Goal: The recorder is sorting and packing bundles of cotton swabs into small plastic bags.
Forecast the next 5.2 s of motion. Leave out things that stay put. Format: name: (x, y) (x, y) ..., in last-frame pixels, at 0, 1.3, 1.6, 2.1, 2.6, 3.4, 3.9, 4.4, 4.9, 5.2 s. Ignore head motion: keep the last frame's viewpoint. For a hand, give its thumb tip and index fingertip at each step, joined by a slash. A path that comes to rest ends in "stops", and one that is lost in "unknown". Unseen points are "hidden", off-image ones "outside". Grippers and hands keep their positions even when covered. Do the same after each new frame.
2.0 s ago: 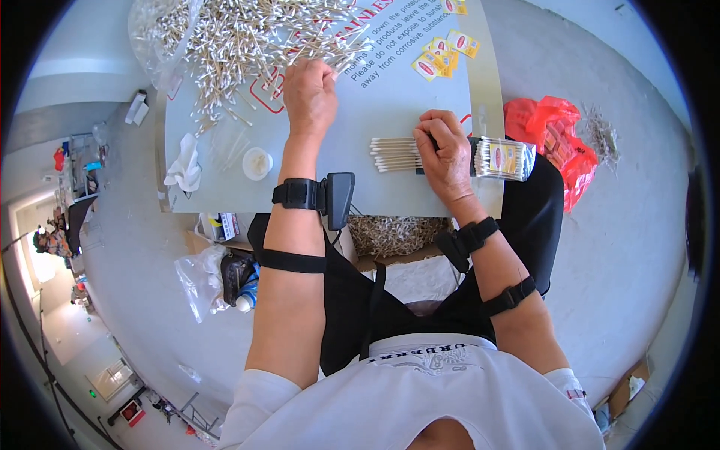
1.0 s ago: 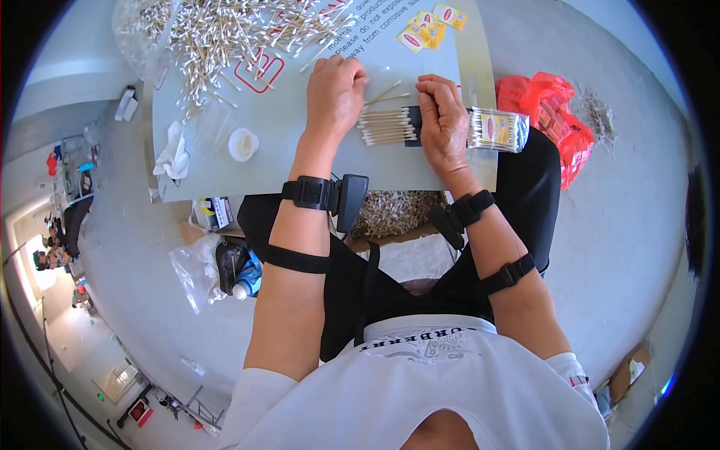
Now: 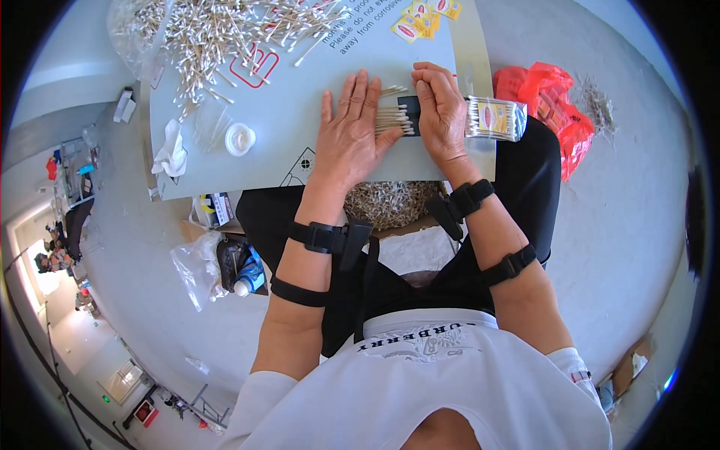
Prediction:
row of aligned cotton swabs: (389, 119) (404, 115) (405, 114) (406, 115) (417, 115) (461, 116) (479, 116) stops
right hand: (421, 80)/(418, 75) (418, 116)/(415, 90) (419, 112)/(413, 77) (421, 127)/(412, 93) (487, 111)/(492, 79) (522, 96)/(511, 87) (509, 97)/(489, 109) (512, 107)/(521, 89) (487, 131)/(481, 97) (477, 132)/(473, 99)

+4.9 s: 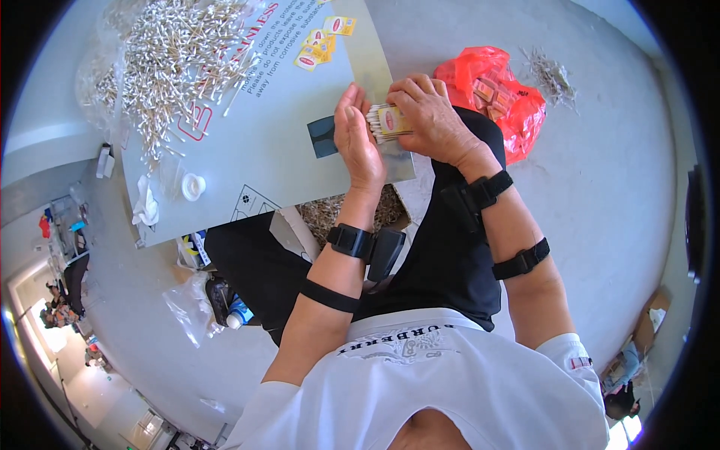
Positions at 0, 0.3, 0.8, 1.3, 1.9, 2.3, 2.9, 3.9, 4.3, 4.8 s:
clear zip bag of cotton swabs with yellow label: (391, 120) (388, 121) (389, 122) (393, 120) (394, 120) (405, 117) (429, 107) (368, 149) (351, 148) (350, 149)
left hand: (344, 106)/(353, 84) (347, 110)/(348, 86) (345, 119)/(344, 104) (342, 97)/(366, 103) (382, 122)/(370, 102) (369, 124)/(359, 109) (397, 116)/(394, 100) (358, 153)/(357, 150) (351, 149)/(346, 143) (342, 148)/(341, 146)
right hand: (408, 131)/(391, 100) (397, 134)/(384, 104) (396, 135)/(386, 103) (394, 134)/(381, 104) (390, 138)/(376, 101) (397, 121)/(403, 78) (436, 92)/(437, 94) (373, 132)/(373, 147) (368, 149)/(363, 135) (365, 146)/(363, 139)

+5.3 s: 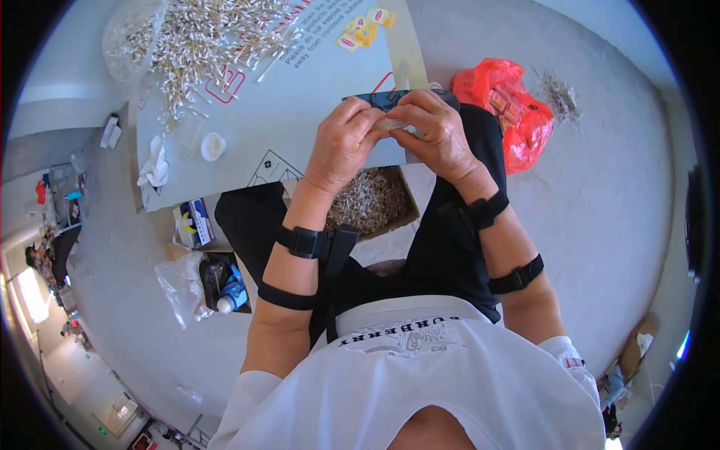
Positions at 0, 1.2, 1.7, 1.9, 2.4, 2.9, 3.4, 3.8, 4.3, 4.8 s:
clear zip bag of cotton swabs with yellow label: (389, 125) (390, 121) (387, 122) (382, 126) (377, 119) (368, 121) (379, 118) stops
left hand: (383, 130)/(383, 114) (383, 110)/(375, 111) (380, 121)/(373, 118) (372, 126)/(365, 127) (356, 119)/(360, 115) (356, 118)/(355, 116) (353, 122)/(350, 118) (372, 118)/(371, 108) (383, 114)/(381, 112) (373, 112)/(375, 108)
right hand: (396, 131)/(395, 117) (394, 112)/(405, 108) (394, 119)/(404, 116) (392, 120)/(403, 118) (391, 116)/(400, 113) (378, 116)/(379, 111) (433, 109)/(433, 99) (391, 115)/(390, 108) (386, 116)/(388, 114) (393, 111)/(389, 106)

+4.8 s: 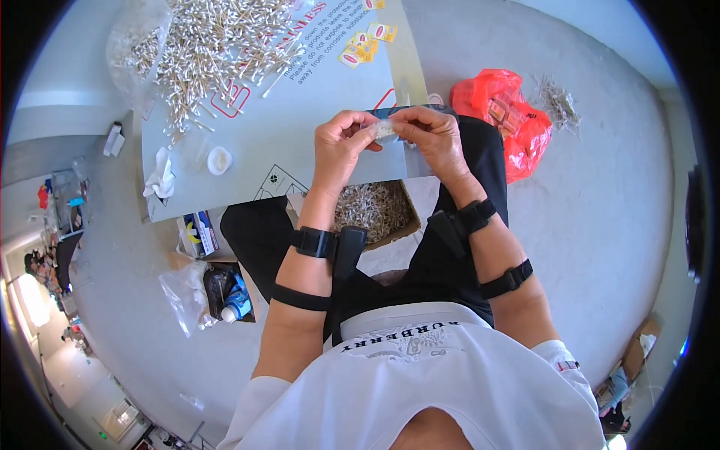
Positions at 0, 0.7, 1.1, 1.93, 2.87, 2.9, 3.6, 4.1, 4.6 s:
clear zip bag of cotton swabs with yellow label: (384, 132) (391, 193) (367, 225) (368, 254) (369, 163) (370, 161) (373, 192) (363, 202) (361, 207)
left hand: (376, 127)/(377, 123) (368, 182)/(367, 183) (313, 240)/(312, 231) (340, 243)/(334, 248) (355, 153)/(359, 143) (356, 152)/(360, 142) (353, 169)/(350, 172) (337, 186)/(332, 191) (326, 194)/(320, 201)
right hand: (395, 126)/(391, 121) (391, 174)/(404, 170) (391, 204)/(402, 203) (395, 233)/(410, 232) (381, 152)/(388, 151) (382, 152)/(388, 151) (366, 173)/(369, 165) (401, 168)/(404, 164) (378, 179)/(377, 175)

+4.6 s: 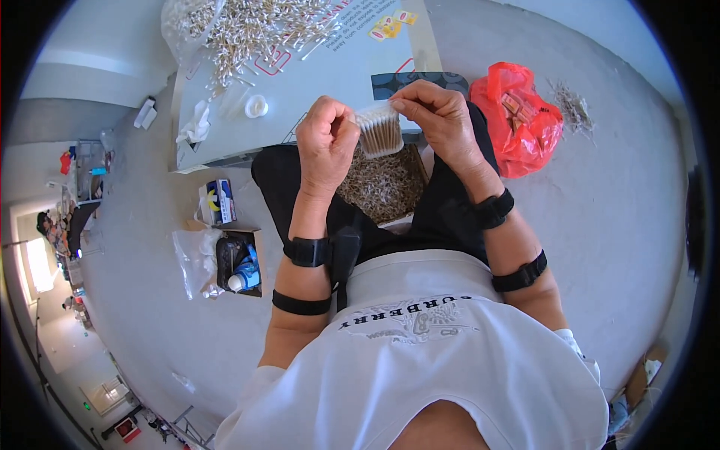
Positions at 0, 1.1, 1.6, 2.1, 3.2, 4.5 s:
clear zip bag of cotton swabs with yellow label: (379, 130) (371, 117) (401, 121) (394, 144) (390, 110) (393, 147)
left hand: (350, 118)/(344, 122) (323, 100)/(375, 120) (407, 143)/(390, 111) (425, 162)/(407, 124) (344, 135)/(371, 89) (396, 159)/(384, 134)
right hand: (394, 105)/(394, 105) (406, 124)/(402, 122) (396, 145)/(394, 126) (398, 151)/(391, 129) (400, 123)/(396, 101) (406, 157)/(395, 126)

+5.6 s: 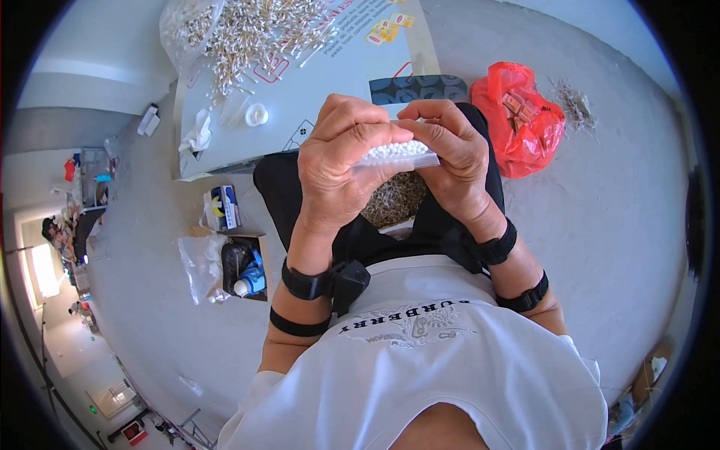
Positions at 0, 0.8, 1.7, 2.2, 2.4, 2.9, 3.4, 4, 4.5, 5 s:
clear zip bag of cotton swabs with yellow label: (397, 153) (399, 131) (400, 125) (527, 106) hidden hidden hidden hidden hidden hidden
small empty clear zip bag: (233, 110) (233, 110) (233, 110) (233, 110) (233, 110) (233, 110) (233, 110) (244, 101) (237, 101) (274, 72)
left hand: (411, 166)/(406, 133) (403, 148)/(392, 114) (388, 127)/(383, 115) (393, 144)/(392, 137) (390, 147)/(386, 143) (251, 114)/(249, 114) (274, 111)/(275, 113) (254, 107)/(250, 109) (246, 105)/(245, 109) (306, 81)/(308, 82)
right hand: (412, 152)/(396, 122) (405, 146)/(405, 122) (408, 135)/(403, 133) (519, 116)/(520, 117) (505, 123)/(501, 119) (431, 130)/(425, 130) (429, 135)/(425, 137) (430, 139)/(426, 142) (426, 142)/(423, 143) (420, 114)/(416, 117)

